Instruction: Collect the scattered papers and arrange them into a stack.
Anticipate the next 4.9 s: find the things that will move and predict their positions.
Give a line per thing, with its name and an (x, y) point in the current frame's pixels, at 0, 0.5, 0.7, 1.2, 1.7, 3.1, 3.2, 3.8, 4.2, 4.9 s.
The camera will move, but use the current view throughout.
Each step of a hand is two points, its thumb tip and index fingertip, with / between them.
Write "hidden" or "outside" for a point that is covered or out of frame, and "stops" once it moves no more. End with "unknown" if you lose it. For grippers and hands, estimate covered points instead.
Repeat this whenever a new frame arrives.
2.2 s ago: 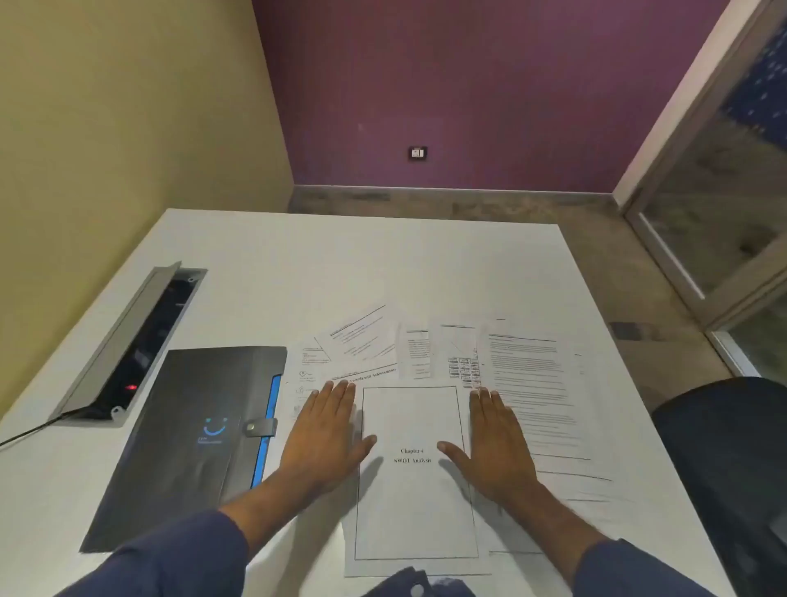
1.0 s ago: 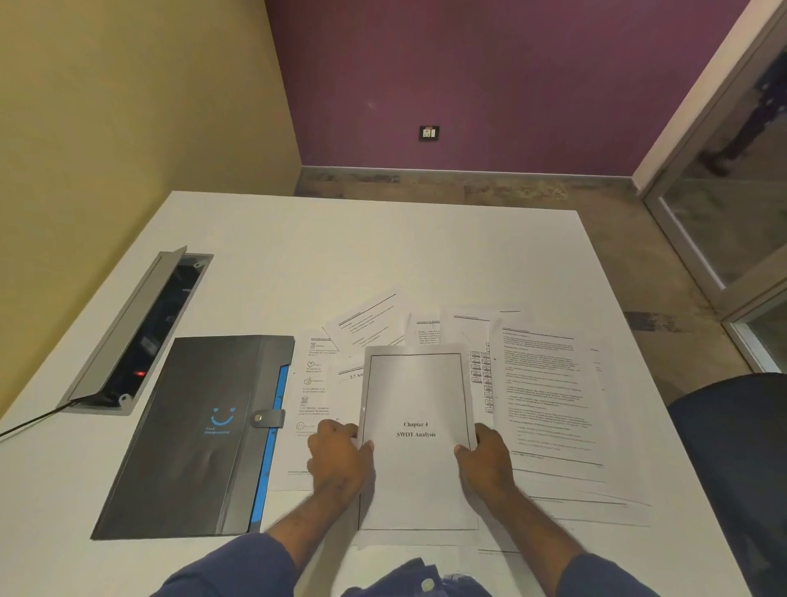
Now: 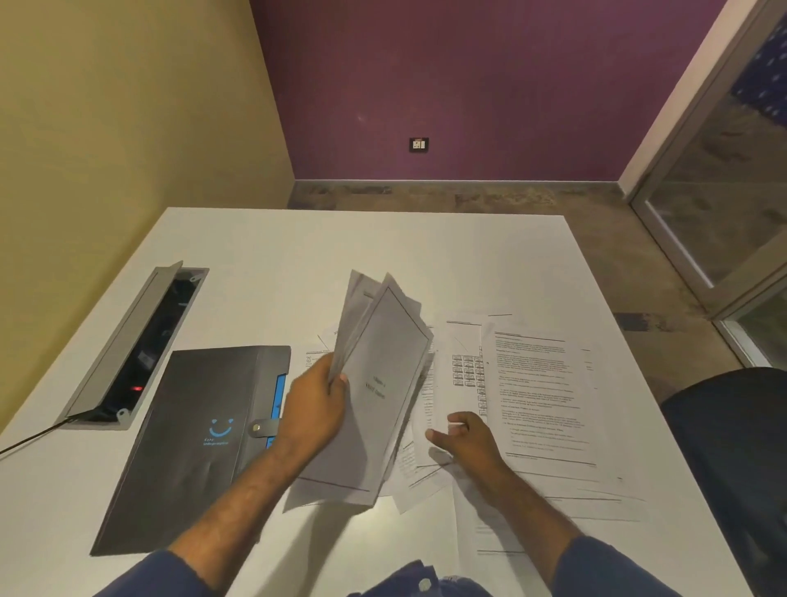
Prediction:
stack of printed papers: (369, 394) (427, 373) (465, 369) (571, 408) (617, 436) (505, 376) (488, 377) (411, 341) (398, 382) (389, 370)
sheet with table grid: (465, 379) (465, 379) (465, 379) (465, 379) (491, 374) hidden hidden hidden hidden hidden
left hand: (339, 370)/(346, 363) (393, 358)/(394, 354) (413, 355)/(415, 350) (454, 399)/(437, 386) (517, 403)/(487, 388) (446, 397)/(456, 376) (422, 392)/(440, 390) (373, 349)/(366, 329) (370, 380)/(364, 365) (349, 381)/(351, 389)
right hand: (425, 432)/(442, 419) (450, 399)/(453, 369) (488, 394)/(487, 369) (601, 424)/(600, 399) (653, 459)/(647, 434) (540, 393)/(535, 371) (531, 391)/(532, 360) (452, 359)/(455, 336) (437, 394)/(440, 370) (437, 399)/(437, 384)

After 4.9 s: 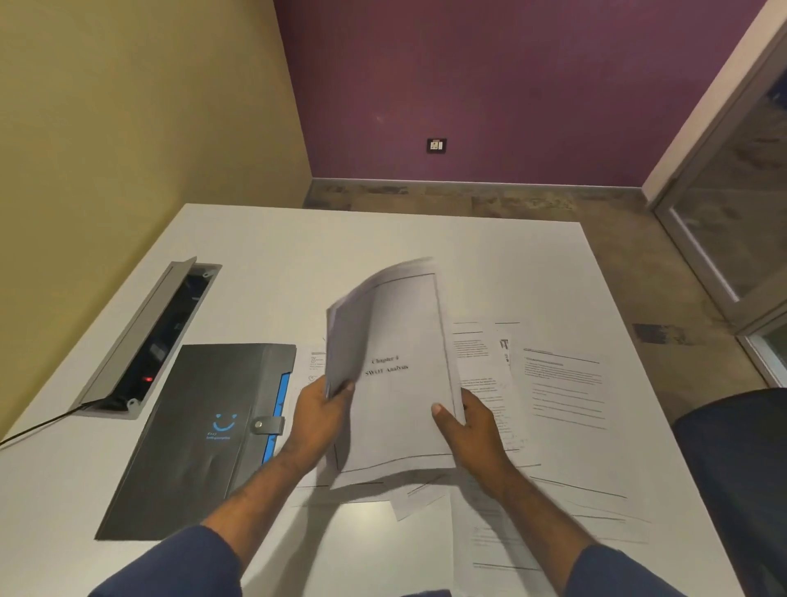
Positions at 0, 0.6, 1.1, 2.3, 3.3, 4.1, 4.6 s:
stack of printed papers: (389, 375) (342, 428) (355, 417) (371, 427) (422, 433) (447, 459) (458, 445)
sheet of dense text: (477, 375) (462, 397) (498, 385) (519, 409) (480, 381) hidden hidden
sheet with large SWOT heading: (507, 351) (507, 351) hidden (462, 362) (394, 315) (388, 355) (358, 363)
left hand: (349, 384)/(350, 392) (302, 428)/(299, 431) (317, 417)/(311, 418) (334, 423)/(328, 423) (386, 431)/(386, 408) (353, 402)/(322, 399) (288, 367)/(292, 355)
right hand: (437, 407)/(438, 391) (500, 429)/(524, 411) (543, 422)/(540, 428) (577, 446)/(559, 433) (491, 440)/(484, 424) (490, 461)/(484, 443) (501, 455)/(500, 439)

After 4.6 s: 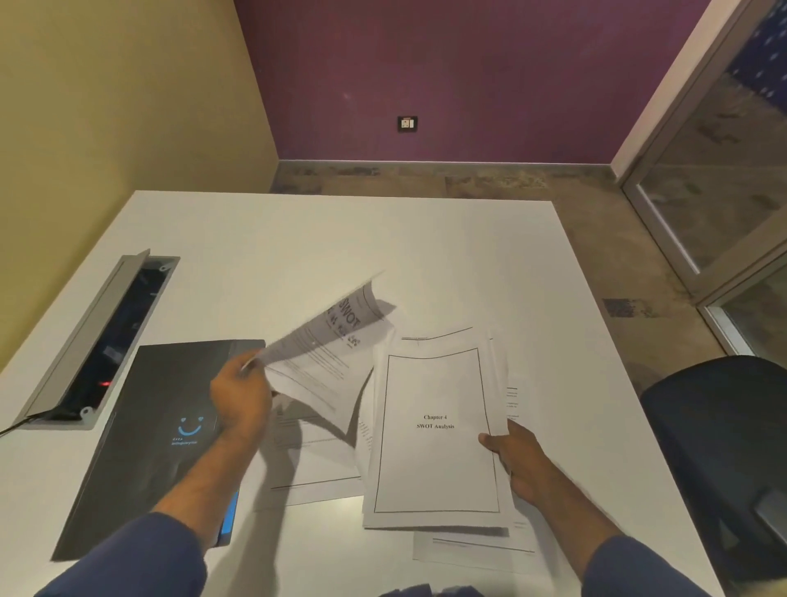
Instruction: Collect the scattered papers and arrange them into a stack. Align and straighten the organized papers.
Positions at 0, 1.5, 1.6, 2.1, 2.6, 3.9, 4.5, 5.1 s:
stack of printed papers: (437, 433) (389, 385) (389, 380) (385, 366) (380, 376) (521, 404) (510, 389) (477, 385)
sheet with large SWOT heading: (330, 357) (385, 397) (388, 392) (385, 374) (382, 377) (521, 404) (509, 389) (476, 386)
printed sheet with ruled lines: (492, 539) (492, 539) (492, 539) (492, 539) (492, 539) (492, 539) (425, 376) (391, 375)
left hand: (254, 365)/(258, 353) (346, 352)/(347, 338) (351, 349)/(352, 336) (345, 371)/(340, 330) (344, 363)/(339, 341) (447, 455)/(425, 451) (382, 390)/(377, 404) (359, 392)/(350, 387)
right hand: (479, 441)/(478, 425) (475, 345)/(439, 351) (438, 368)/(431, 357) (427, 371)/(435, 339) (424, 366)/(431, 347) (571, 394)/(567, 385) (552, 377)/(548, 367) (518, 375)/(511, 366)

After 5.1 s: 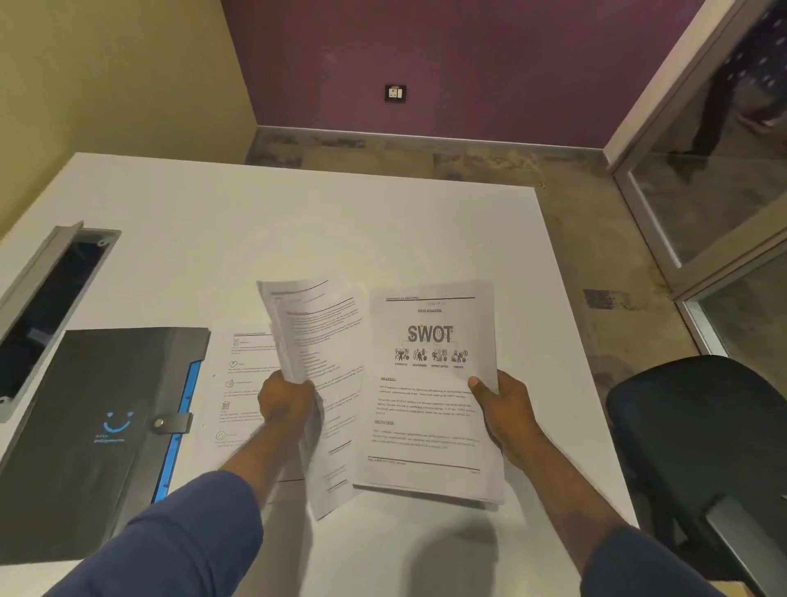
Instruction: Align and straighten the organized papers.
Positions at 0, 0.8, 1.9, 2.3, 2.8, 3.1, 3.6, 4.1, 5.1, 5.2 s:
stack of printed papers: (430, 388) (370, 382) (307, 380) (313, 372) (321, 382) (323, 375) (298, 316) (321, 378) (324, 365) (325, 360)
sheet with large SWOT heading: (430, 388) (370, 379) (307, 380) (313, 372) (321, 382) (323, 375) (298, 316) (321, 378) (324, 365) (325, 360)
printed sheet with ruled lines: (326, 382) (257, 479) hidden hidden hidden hidden hidden hidden hidden hidden
left hand: (307, 389)/(298, 383) (284, 408)/(309, 379) (253, 371)/(251, 326) (259, 364)/(259, 329) (285, 412)/(285, 357) (282, 358)/(269, 347) (230, 322)/(234, 309) (166, 324)/(195, 324) (260, 368)/(259, 356) (254, 368)/(256, 354)
right hand: (474, 379)/(468, 368) (418, 376)/(418, 352) (355, 374)/(363, 338) (367, 353)/(376, 333) (356, 396)/(365, 368) (363, 378)/(375, 356) (355, 386)/(360, 356) (388, 394)/(387, 362) (393, 391)/(387, 376) (394, 392)/(386, 376)

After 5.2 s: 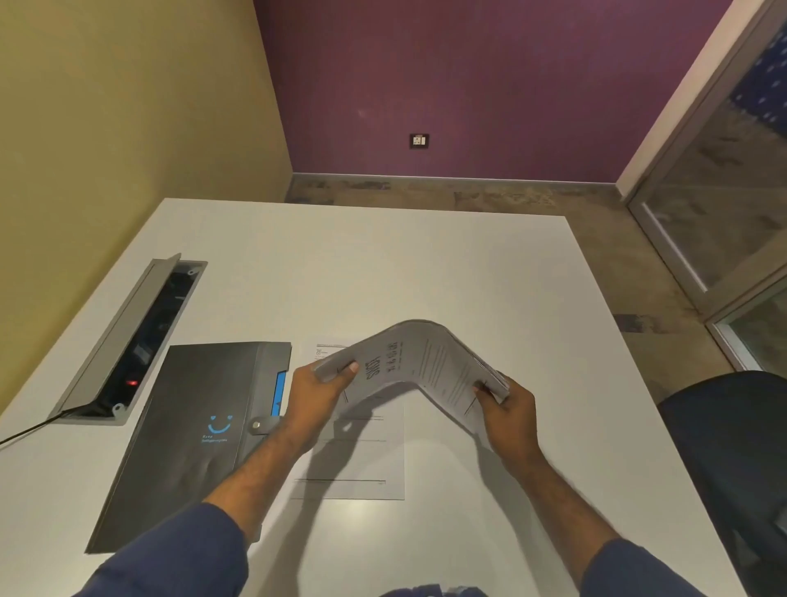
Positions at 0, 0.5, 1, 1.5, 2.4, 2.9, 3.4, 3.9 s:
stack of printed papers: (416, 359) (430, 392) (433, 387) (405, 404) (388, 387) (393, 390) (397, 356) (406, 377)
sheet with large SWOT heading: (416, 359) (430, 392) (433, 387) (405, 402) (388, 387) (393, 390) (397, 356) (406, 377)
sheet with icon list: (354, 425) (354, 425) (339, 407) (331, 410) hidden hidden hidden hidden
left hand: (356, 367)/(356, 355) (329, 375)/(306, 347) (366, 461)/(319, 413) (352, 442)/(359, 423) (342, 414)/(348, 398) (348, 408)/(352, 392) (353, 368)/(347, 344) (367, 355)/(366, 346)
right hand: (477, 388)/(471, 372) (485, 400)/(482, 393) (473, 424)/(475, 409) (434, 445)/(432, 437) (455, 376)/(447, 382) (433, 395)/(428, 368) (443, 372)/(446, 356) (442, 361)/(450, 350)

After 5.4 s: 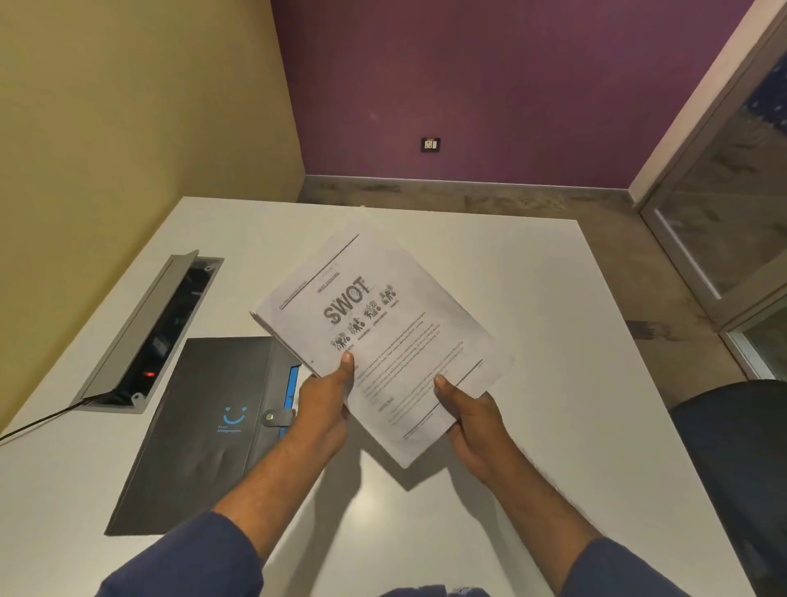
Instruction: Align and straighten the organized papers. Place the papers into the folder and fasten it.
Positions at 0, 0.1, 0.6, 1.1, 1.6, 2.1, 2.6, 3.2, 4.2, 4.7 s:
stack of printed papers: (381, 338) (386, 352) (411, 391) (400, 393) (402, 379) (422, 392) (411, 379) (412, 393) (383, 408) (386, 422)
sheet with large SWOT heading: (381, 338) (386, 352) (411, 391) (400, 393) (402, 379) (422, 392) (411, 379) (412, 393) (383, 408) (386, 422)
left hand: (353, 355)/(355, 354) (357, 367)/(365, 369) (278, 334)/(303, 347) (338, 354)/(343, 359) (353, 400)/(351, 389) (363, 425)/(363, 401) (353, 389)/(350, 382) (337, 382)/(312, 385) (329, 423)/(336, 421) (305, 419)/(304, 426)
right hand: (434, 381)/(437, 359) (435, 383)/(438, 360) (471, 398)/(462, 375) (462, 389)/(458, 366) (450, 424)/(448, 428) (466, 433)/(460, 426) (462, 425)/(459, 423) (428, 445)/(429, 423) (443, 422)/(426, 430) (429, 444)/(423, 435)

